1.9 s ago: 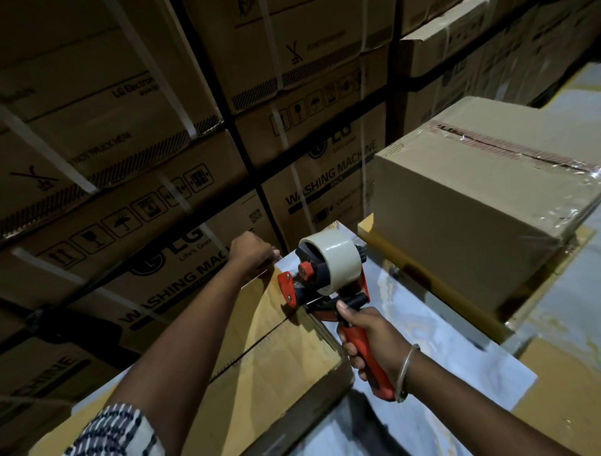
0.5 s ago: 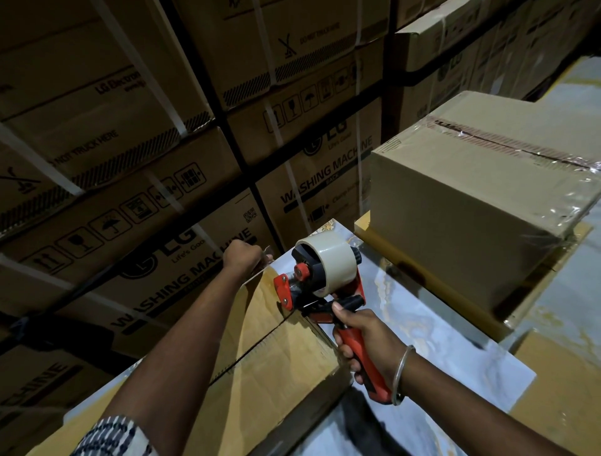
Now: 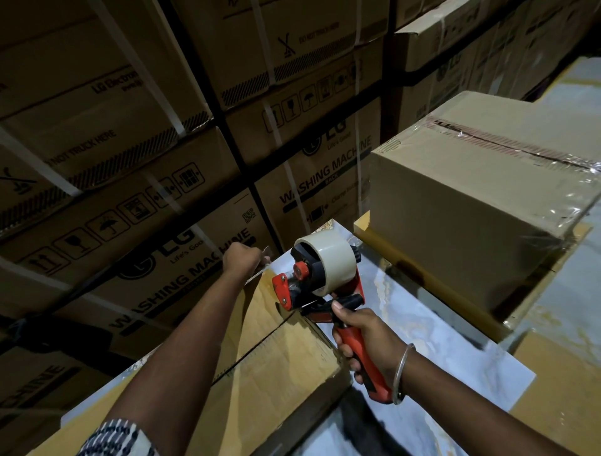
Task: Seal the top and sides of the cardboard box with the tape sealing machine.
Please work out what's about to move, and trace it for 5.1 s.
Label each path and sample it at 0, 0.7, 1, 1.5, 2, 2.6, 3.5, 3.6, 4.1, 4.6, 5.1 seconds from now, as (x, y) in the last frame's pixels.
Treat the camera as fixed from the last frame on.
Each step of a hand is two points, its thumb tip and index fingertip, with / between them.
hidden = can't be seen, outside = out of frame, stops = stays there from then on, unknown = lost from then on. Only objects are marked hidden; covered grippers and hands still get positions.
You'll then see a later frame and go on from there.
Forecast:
red and black tape dispenser: (330, 296) (325, 300) (308, 294) (287, 292) (326, 330) (314, 320) (303, 313) (314, 326) (314, 327) (328, 350) (340, 361)
long yellow-brown boAt cardboard box: (228, 386) (212, 389) (195, 393) (172, 409) (166, 416) (166, 407) (149, 413) (151, 415) (144, 428) (145, 432) (144, 436)
left hand: (260, 259)/(264, 264) (264, 259)/(261, 257) (252, 260)/(251, 278) (237, 264)/(233, 275) (236, 268)/(236, 256) (254, 283)/(253, 276) (253, 281)/(253, 283) (254, 279)/(256, 282) (270, 296)/(271, 295) (268, 291)/(270, 295) (292, 307)/(304, 307)
right hand: (329, 303)/(340, 345) (325, 307)/(337, 347) (308, 300)/(321, 339) (292, 296)/(313, 331) (334, 342)/(345, 378) (321, 323)/(345, 361) (315, 315)/(343, 349) (323, 328)/(352, 363) (321, 330)/(342, 371) (338, 354)/(353, 394) (345, 368)/(371, 412)

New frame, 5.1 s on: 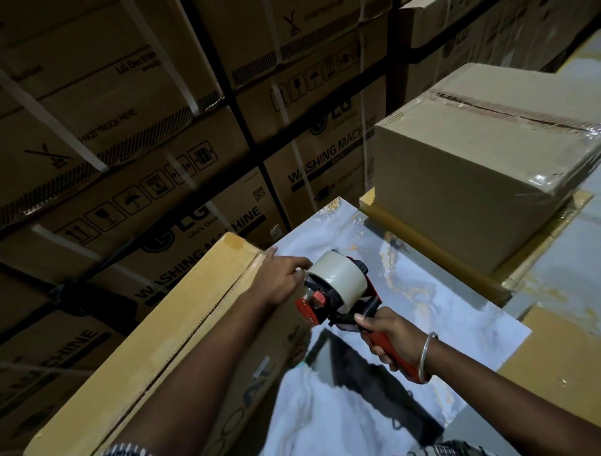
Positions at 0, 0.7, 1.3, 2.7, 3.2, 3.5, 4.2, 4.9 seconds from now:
red and black tape dispenser: (345, 303) (339, 298) (361, 297) (378, 299) (380, 294) stops
long yellow-brown boAt cardboard box: (178, 362) (189, 353) (191, 347) (199, 333) stops
left hand: (302, 267)/(312, 268) (303, 276)/(300, 280) (303, 273)/(306, 277) (307, 282)/(322, 265) (303, 272)/(313, 252) (275, 282)/(286, 252) (261, 260)/(263, 257) (237, 238)/(233, 228)
right hand: (350, 313)/(373, 346) (342, 313)/(367, 340) (359, 308)/(375, 339) (390, 312)/(399, 289) (307, 275)/(298, 264) (301, 271)/(287, 271) (296, 259)/(281, 272) (254, 275)/(271, 273)

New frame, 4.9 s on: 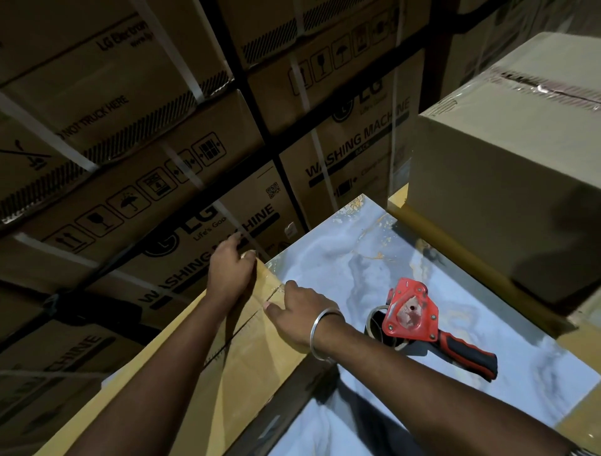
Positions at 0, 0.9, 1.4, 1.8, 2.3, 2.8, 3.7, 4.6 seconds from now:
left hand: (249, 251)/(244, 237) (268, 257)/(263, 256) (270, 259)/(264, 264) (293, 261)/(295, 263) (269, 307)/(263, 280) (236, 379)/(217, 344) outside outside
right hand: (268, 301)/(287, 295) (267, 307)/(292, 295) (268, 307)/(289, 292) (270, 302)/(287, 290) (268, 307)/(285, 290) (265, 312)/(269, 268) (242, 349)/(250, 298) outside/(128, 442)

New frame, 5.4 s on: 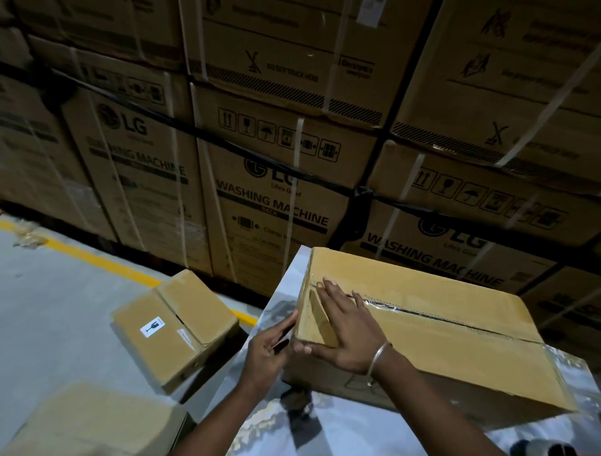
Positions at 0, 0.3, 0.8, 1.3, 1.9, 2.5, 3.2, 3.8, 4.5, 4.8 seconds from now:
long yellow-brown boAt cardboard box: (423, 334) (423, 334) (423, 334) (423, 334) (423, 334) (404, 321) (416, 351) (418, 358) (434, 382) outside
left hand: (307, 340)/(294, 314) (297, 347)/(296, 316) (305, 308)/(299, 287) (325, 264)/(313, 253) (322, 248)/(320, 251) (313, 266)/(314, 266) (341, 355)/(338, 349) (398, 349)/(380, 340) (423, 372)/(405, 340) (500, 441)/(488, 394)
right hand: (302, 344)/(318, 281) (304, 346)/(315, 283) (308, 347)/(319, 278) (309, 344)/(325, 276) (305, 343)/(327, 275) (354, 326)/(366, 302) (437, 348)/(435, 345) (458, 378)/(477, 413) (489, 413)/(485, 440) outside

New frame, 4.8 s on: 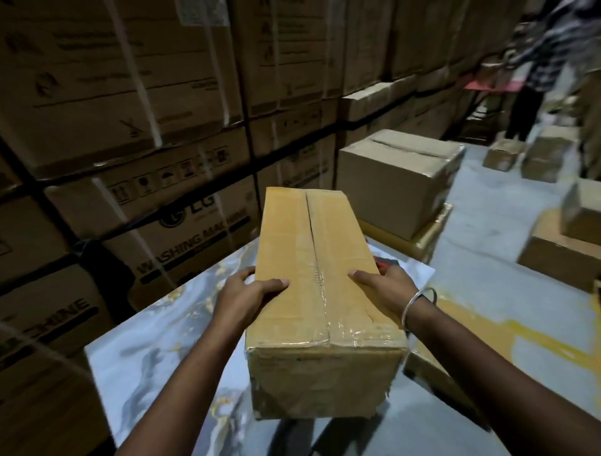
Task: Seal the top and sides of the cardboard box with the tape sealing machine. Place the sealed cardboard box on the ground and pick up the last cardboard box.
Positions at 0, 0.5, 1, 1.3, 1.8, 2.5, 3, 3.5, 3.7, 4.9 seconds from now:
long yellow-brown boAt cardboard box: (319, 287) (366, 275) (492, 295) (556, 284) (547, 279) (511, 297) (499, 307) (491, 311) (490, 311) (521, 278)
left hand: (285, 286)/(269, 273) (325, 273)/(313, 254) (457, 274)/(422, 248) (529, 263)/(497, 244) (513, 288)/(502, 273) (480, 314)/(473, 296) (468, 325)/(461, 308) (457, 330)/(453, 312) (459, 330)/(452, 312) (401, 271)/(402, 265)
right hand: (347, 268)/(355, 267) (405, 258)/(417, 272) (536, 290)/(556, 323) (600, 288)/outside (567, 289)/(576, 316) (517, 324)/(523, 340) (507, 335)/(512, 347) (494, 344)/(503, 348) (495, 346)/(504, 351) (417, 274)/(417, 281)

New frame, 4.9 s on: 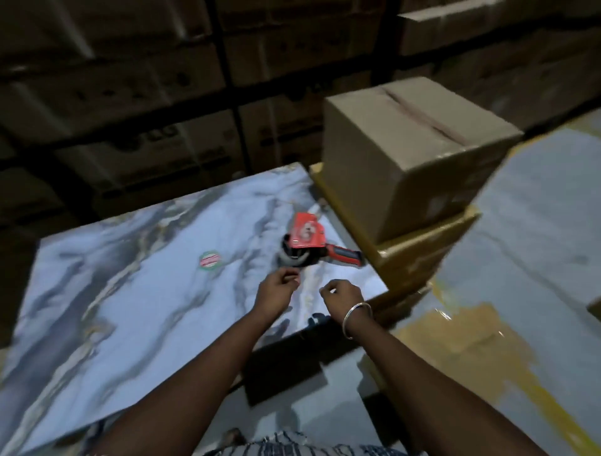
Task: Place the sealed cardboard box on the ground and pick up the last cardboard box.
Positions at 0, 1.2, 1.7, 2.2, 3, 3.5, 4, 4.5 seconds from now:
pale cardboard box with torn tape marks: hidden outside outside outside outside outside (14, 255) (110, 253)
left hand: (296, 281)/(301, 274) outside outside outside outside outside outside (78, 279)/(55, 269)
right hand: (322, 290)/(320, 298) outside outside outside outside outside (64, 234)/(116, 232) (155, 247)/(194, 241)

